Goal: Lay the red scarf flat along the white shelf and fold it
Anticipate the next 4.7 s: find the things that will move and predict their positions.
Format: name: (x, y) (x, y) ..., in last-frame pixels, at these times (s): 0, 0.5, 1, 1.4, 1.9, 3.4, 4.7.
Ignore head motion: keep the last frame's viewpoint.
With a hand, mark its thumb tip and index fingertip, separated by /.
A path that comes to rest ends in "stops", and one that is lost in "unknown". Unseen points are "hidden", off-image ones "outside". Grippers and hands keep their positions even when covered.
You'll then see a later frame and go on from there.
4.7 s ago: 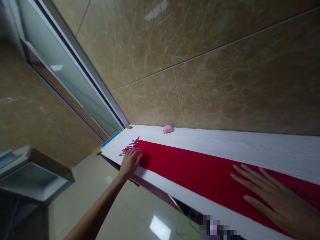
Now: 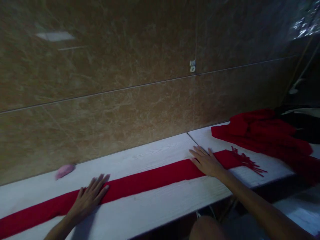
long red fringed scarf: (147, 180) (145, 186) (138, 189) (138, 190) (140, 181) (135, 179) (141, 181)
left hand: (98, 195)/(109, 183) (109, 189)/(113, 177) (130, 203)/(132, 181) (130, 182)/(135, 169) (131, 168)/(135, 159) (136, 204)/(135, 188) (76, 213)/(78, 214)
right hand: (192, 159)/(189, 151) (184, 160)/(181, 151) (149, 190)/(147, 176) (145, 182)/(144, 169) (145, 174)/(144, 163) (133, 183)/(134, 185) (143, 175)/(139, 168)

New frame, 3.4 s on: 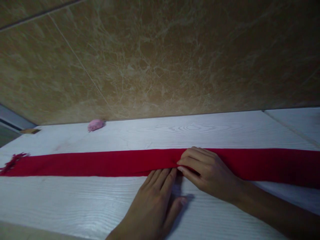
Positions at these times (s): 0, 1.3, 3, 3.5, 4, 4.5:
left hand: (183, 198)/(180, 173) (104, 176)/(107, 173) unknown
right hand: (179, 166)/(179, 170) (191, 157)/(181, 144) (220, 147)/(209, 136) (187, 153)/(180, 140) (175, 172)/(170, 148) (149, 175)/(146, 152)

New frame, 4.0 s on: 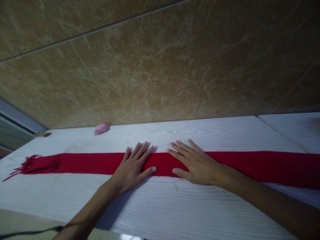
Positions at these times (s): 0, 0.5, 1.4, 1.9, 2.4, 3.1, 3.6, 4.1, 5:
long red fringed scarf: (178, 165) (173, 164) (170, 177) (178, 173) (191, 174) (190, 172) (181, 172) (167, 174) (161, 174)
left hand: (154, 168)/(154, 147) (124, 163)/(126, 148) (127, 173)/(131, 155) (112, 177)/(116, 161) (119, 162)/(125, 148) (158, 175)/(163, 157) (103, 164)/(109, 153) (145, 178)/(151, 160) (130, 181)/(136, 177)
right hand: (172, 172)/(168, 150) (149, 174)/(147, 154) (181, 186)/(170, 163) (230, 154)/(215, 136) (270, 157)/(254, 142) (287, 167)/(269, 150) (297, 168)/(269, 157) (162, 186)/(156, 166) (159, 177)/(154, 177)

